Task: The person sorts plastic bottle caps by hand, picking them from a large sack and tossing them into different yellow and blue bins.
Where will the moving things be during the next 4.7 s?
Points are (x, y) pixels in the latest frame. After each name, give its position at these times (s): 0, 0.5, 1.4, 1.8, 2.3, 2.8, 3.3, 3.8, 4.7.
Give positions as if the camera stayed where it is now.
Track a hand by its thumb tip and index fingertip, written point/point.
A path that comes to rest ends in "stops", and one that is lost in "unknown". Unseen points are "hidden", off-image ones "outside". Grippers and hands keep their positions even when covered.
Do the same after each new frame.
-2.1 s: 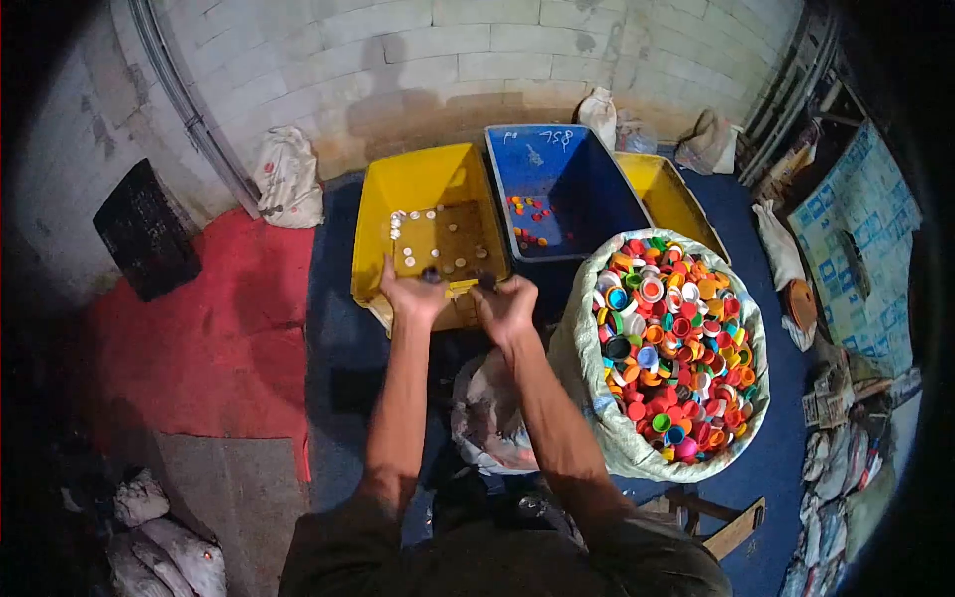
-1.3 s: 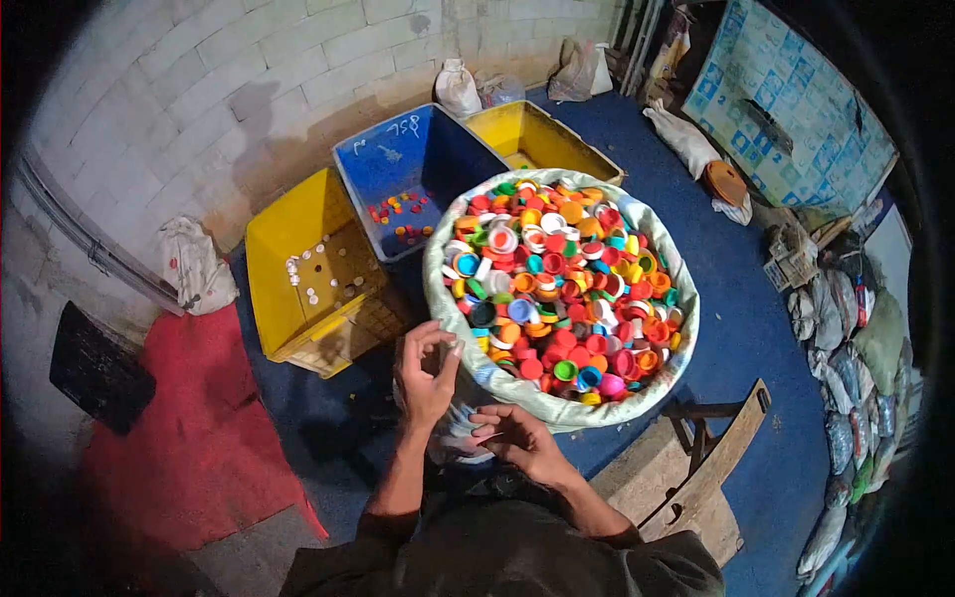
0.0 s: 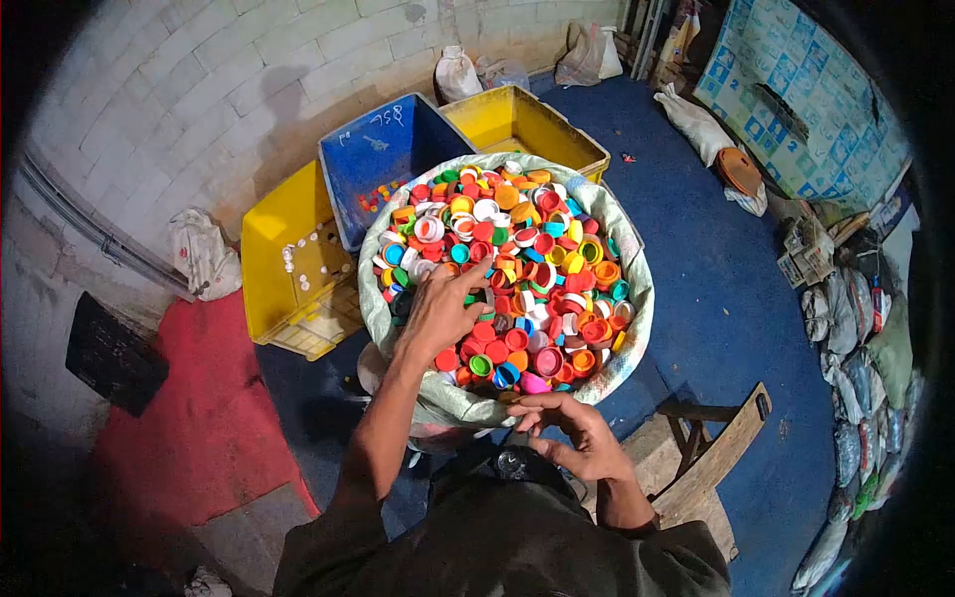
bunch of brown caps: hidden hidden hidden hidden hidden hidden (422, 360) (405, 355) (382, 337)
left hand: (484, 308)/(486, 257) (477, 290)/(467, 254) (474, 382)/(464, 363) (480, 393)/(475, 375) (477, 381)/(471, 360) (483, 391)/(468, 368) (420, 352)/(425, 342) (394, 344)/(404, 337) (365, 326)/(380, 307)
right hand: (535, 444)/(523, 404) (535, 385)/(533, 351) (516, 336)/(507, 308) (572, 333)/(572, 311) (527, 307)/(519, 306) (466, 295)/(490, 264) (474, 285)/(489, 255) (470, 293)/(468, 271) (494, 275)/(476, 268)

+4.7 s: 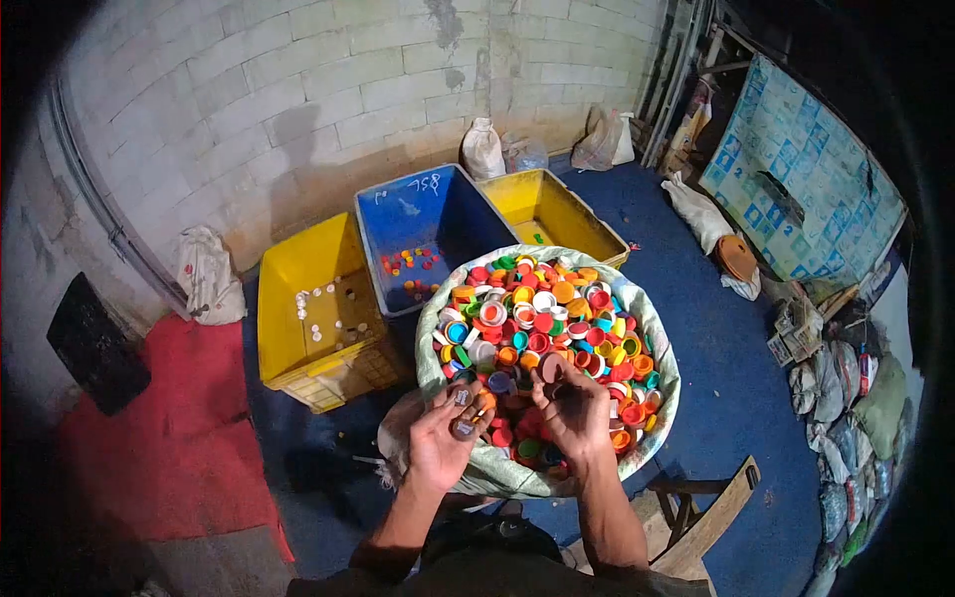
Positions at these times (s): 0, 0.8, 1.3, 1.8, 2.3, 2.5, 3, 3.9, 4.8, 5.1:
bunch of brown caps: (464, 413) (397, 322) hidden hidden hidden hidden hidden hidden hidden hidden
bunch of brown caps: (554, 372) (462, 330) hidden hidden hidden hidden hidden hidden hidden hidden
left hand: (449, 402)/(463, 385) (374, 310)/(390, 304) (274, 341)/(292, 331) (400, 411)/(389, 406) (461, 413)/(448, 394) (474, 410)/(462, 388) (538, 434)/(520, 404) (467, 440)/(470, 422) (543, 429)/(524, 404) (543, 423)/(527, 404)
right hand: (572, 366)/(555, 358) (456, 328)/(453, 316) (532, 287)/(536, 270) (599, 415)/(615, 387) (631, 468)/(648, 449) (639, 466)/(655, 449) (629, 474)/(638, 459) (537, 426)/(558, 394) (659, 430)/(648, 417) (633, 437)/(638, 421)

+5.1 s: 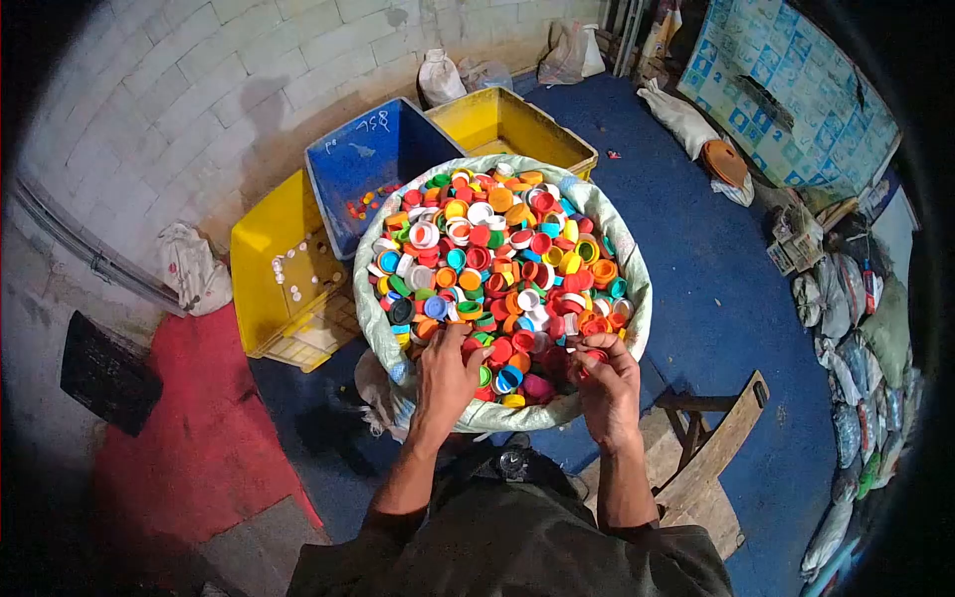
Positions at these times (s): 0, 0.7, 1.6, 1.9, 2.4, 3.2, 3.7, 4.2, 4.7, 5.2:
translucent cap with orange insert: (424, 234) (424, 234) (424, 234) (424, 234) (424, 234) (437, 235) (461, 318) (470, 326) (470, 334) (455, 335)
bunch of red caps: hidden (446, 351) (288, 344) (302, 276) hidden hidden hidden hidden hidden hidden
bunch of red caps: (591, 360) hidden (314, 347) (321, 284) hidden hidden hidden hidden hidden hidden
left hand: (486, 348)/(466, 328) (432, 341)/(447, 323) (275, 333)/(283, 328) (284, 257)/(295, 257) (295, 238)/(311, 234) (452, 244)/(434, 212) (455, 339)/(446, 298) (464, 343)/(453, 306) (462, 347)/(452, 311) (456, 352)/(439, 310)
right hand: (585, 359)/(590, 339) (535, 344)/(539, 315) (318, 355)/(313, 331) (328, 283)/(325, 277) (328, 344)/(352, 305) (499, 391)/(497, 361) (468, 356)/(478, 328) (477, 363)/(483, 337) (470, 364)/(487, 342) (463, 380)/(471, 352)

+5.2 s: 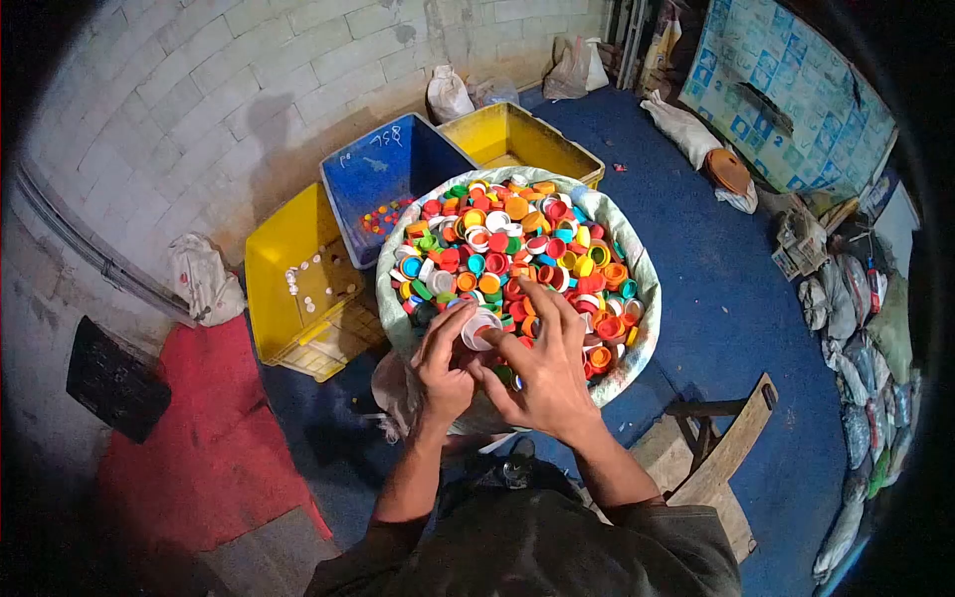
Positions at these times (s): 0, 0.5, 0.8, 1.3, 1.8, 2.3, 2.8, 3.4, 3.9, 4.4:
translucent cap with orange insert: (480, 330) (479, 330) (484, 333) (458, 331) (442, 346) (450, 343) (452, 342) (436, 343) (443, 349) (440, 342)
left hand: (481, 347)/(466, 305) (475, 347)/(468, 309) (476, 347)/(474, 308) (445, 352)/(455, 294) (385, 298)/(430, 298) (387, 298)/(433, 297) (387, 305)/(426, 301) (368, 300)/(420, 299) (372, 302)/(425, 306) (406, 292)/(425, 301)
right hand: (491, 369)/(499, 342) (484, 367)/(493, 338) (485, 359)/(502, 334) (503, 381)/(496, 348) (489, 379)/(466, 351) (472, 369)/(463, 341) (472, 365)/(471, 340) (476, 386)/(452, 351) (466, 380)/(459, 359) (485, 384)/(482, 355)

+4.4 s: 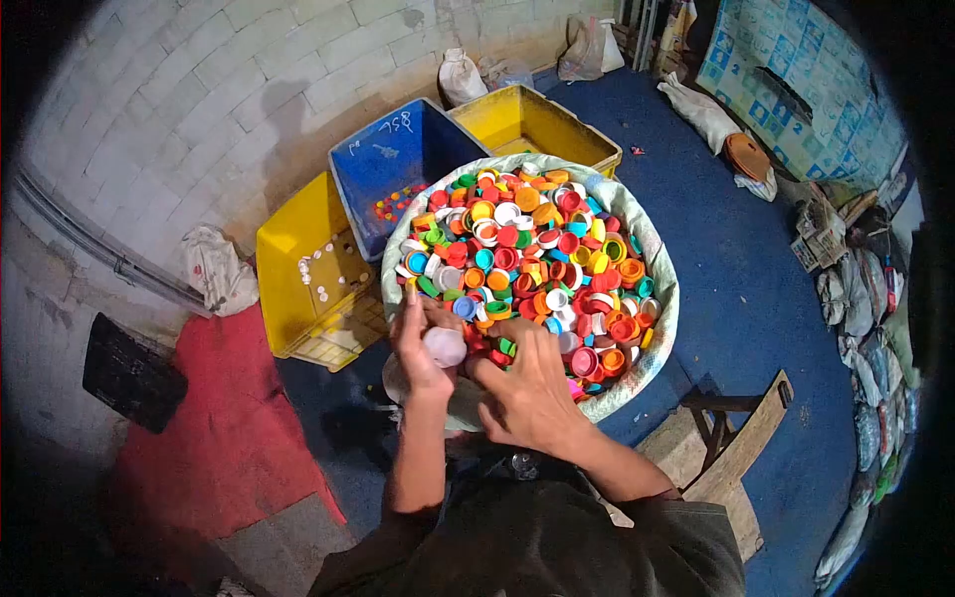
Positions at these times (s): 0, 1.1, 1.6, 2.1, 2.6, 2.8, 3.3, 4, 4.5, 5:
translucent cap with orange insert: (443, 346) (421, 317) (434, 322) (448, 326) (462, 331) (465, 332) (412, 374) (289, 310) hidden hidden
bunch of white caps: hidden (602, 303) (650, 328) (661, 314) (646, 299) (640, 293) (598, 321) (313, 305) hidden hidden
small white and blue cap: hidden hidden hidden hidden (483, 281) (470, 286) (406, 348) hidden hidden hidden
left hand: (407, 296)/(427, 304) (457, 301)/(446, 281) (487, 322)/(488, 286) (488, 312)/(483, 270) (476, 289)/(467, 258) (456, 284)/(470, 266) (390, 346)/(403, 328) (263, 312)/(282, 300) (301, 331)/(302, 325) (417, 297)/(405, 274)
right hand: (487, 394)/(484, 365) (600, 302)/(610, 286) (662, 330)/(653, 304) (651, 309)/(657, 300) (635, 307)/(646, 305) (647, 296)/(656, 297) (594, 319)/(593, 298) (322, 303)/(320, 298) (365, 370)/(367, 350) (456, 449)/(436, 420)

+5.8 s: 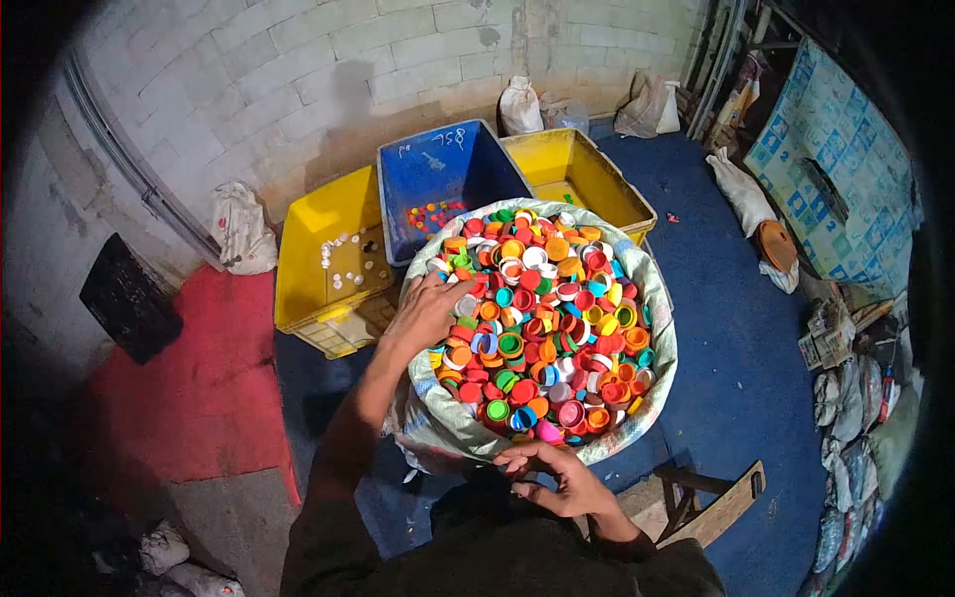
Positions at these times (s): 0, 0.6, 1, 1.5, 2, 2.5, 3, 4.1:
translucent grey-white cap: (467, 306) (465, 299) (438, 298) (417, 334) (408, 360) hidden hidden (329, 370)
large white cap: hidden hidden hidden hidden (533, 256) (549, 268) (571, 309) (344, 382)
left hand: (451, 319)/(473, 280) (463, 317)/(466, 284) (420, 303)/(434, 278) (389, 316)/(420, 313) (388, 326)/(400, 337) (430, 312)/(421, 299) (448, 299)/(455, 265) (306, 359)/(318, 351)
right hand: (518, 489)/(505, 457) (517, 488)/(504, 458) (515, 459)/(512, 436) (519, 288)/(533, 278) (513, 276)/(519, 271) (569, 272)/(560, 274) (592, 313)/(568, 300) (353, 369)/(341, 370)

